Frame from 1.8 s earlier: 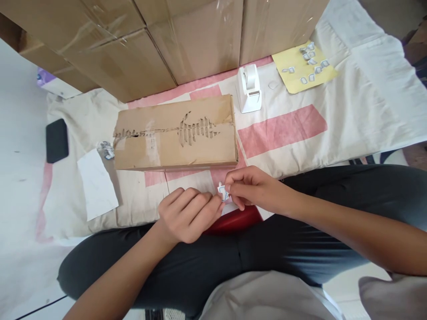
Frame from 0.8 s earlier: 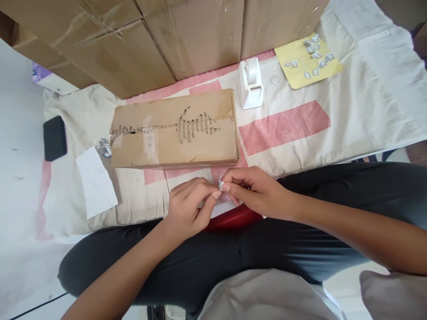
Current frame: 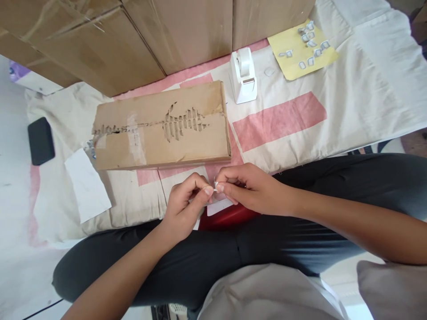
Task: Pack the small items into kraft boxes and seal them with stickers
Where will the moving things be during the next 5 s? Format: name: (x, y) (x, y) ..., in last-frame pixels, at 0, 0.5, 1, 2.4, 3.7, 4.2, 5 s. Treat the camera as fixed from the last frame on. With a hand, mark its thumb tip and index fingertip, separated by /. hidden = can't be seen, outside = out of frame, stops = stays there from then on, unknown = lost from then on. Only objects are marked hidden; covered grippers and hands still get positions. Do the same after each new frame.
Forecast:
kraft box with torn, ribbed patch on top: (161, 127) (161, 127) (163, 127) (151, 133) stops
small white sticker: (215, 187) (208, 179) (211, 183) (210, 178) (215, 187) (212, 190) (249, 173)
left hand: (211, 189)/(208, 199) (196, 179)/(194, 189) (202, 181)/(201, 191) (204, 179)/(201, 188) (214, 189)/(214, 191) (218, 196)/(215, 195) (216, 189)/(212, 188)
right hand: (217, 189)/(228, 200) (218, 184)/(229, 195) (217, 188)/(214, 172) (226, 173)/(216, 175) (216, 191)/(224, 191) (215, 199)/(230, 189) (254, 160)/(262, 166)

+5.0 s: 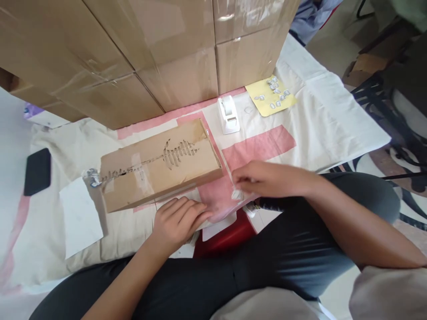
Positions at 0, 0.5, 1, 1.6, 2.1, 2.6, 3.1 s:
small white sticker: (237, 195) hidden hidden (254, 138) stops
left hand: (208, 212)/(204, 211) (212, 214)/(209, 214) (206, 211)/(211, 213) (207, 211)/(215, 212) stops
right hand: (239, 184)/(246, 189) (255, 135)/(261, 135) (281, 97)/(271, 97) (281, 111)/(270, 110) (280, 111)/(273, 109) (278, 110)/(273, 110) (274, 109)/(272, 109)

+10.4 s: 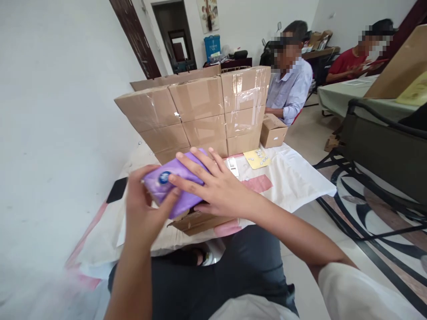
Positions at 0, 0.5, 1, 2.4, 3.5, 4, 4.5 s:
kraft box with tape-marked flaps: (202, 220) (205, 208) (200, 209) (201, 207) stops
purple and white tissue pack: (179, 182) (200, 198) (194, 206) hidden hidden hidden hidden
left hand: (172, 187)/(149, 166) (185, 236)/(205, 222) (185, 235)/(201, 224) (179, 215)/(175, 200) (180, 214)/(185, 204) stops
right hand: (194, 206)/(173, 186) (204, 215)/(186, 185) (195, 209)/(189, 208) (228, 194)/(221, 191) (231, 161)/(233, 163) (228, 161)/(230, 163) (229, 166)/(231, 167)

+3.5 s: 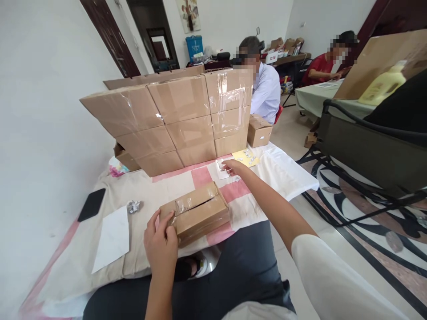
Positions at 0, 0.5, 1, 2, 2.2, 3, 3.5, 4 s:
kraft box with tape-marked flaps: (195, 213) (193, 213) (194, 214) (194, 213) (195, 213) (207, 213) stops
strip of clear tape: hidden hidden (221, 170) (221, 171) (221, 175) (216, 208) (208, 232) (208, 241)
left hand: (167, 226)/(173, 214) (166, 226)/(173, 213) (166, 226)/(173, 214) (166, 226)/(172, 213) (165, 226)/(171, 213) (205, 204)/(208, 197) (199, 227)/(213, 219) (204, 237)/(208, 241)

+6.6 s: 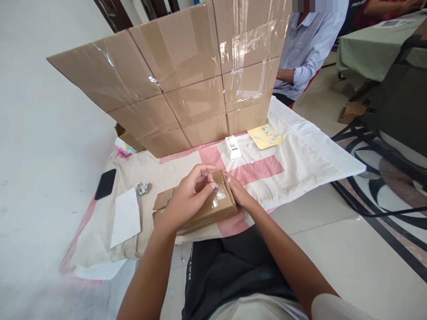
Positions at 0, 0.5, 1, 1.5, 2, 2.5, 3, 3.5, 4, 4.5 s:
kraft box with tape-marked flaps: (197, 204) (196, 198) (198, 196) (196, 198) (193, 194) (191, 176) (193, 163) (192, 159) (207, 159) (212, 156)
strip of clear tape: (218, 193) (216, 193) (217, 186) (215, 184) (214, 181) (213, 169) (214, 162) stops
small white sticker: hidden hidden hidden hidden hidden hidden hidden (257, 130) (228, 165) (227, 168)
left hand: (215, 183)/(216, 171) (212, 183)/(213, 171) (216, 189)/(219, 169) (213, 177)/(214, 174) (219, 184)/(215, 174) (213, 168)/(214, 163) (214, 160)/(214, 156) stops
right hand: (226, 177)/(214, 174) (225, 177)/(213, 174) (225, 176)/(213, 175) (225, 177)/(213, 174) (225, 177)/(216, 177) (270, 143)/(267, 144) (260, 137)/(258, 139) (259, 130)/(255, 134) (230, 164)/(227, 169) (229, 169)/(225, 171)

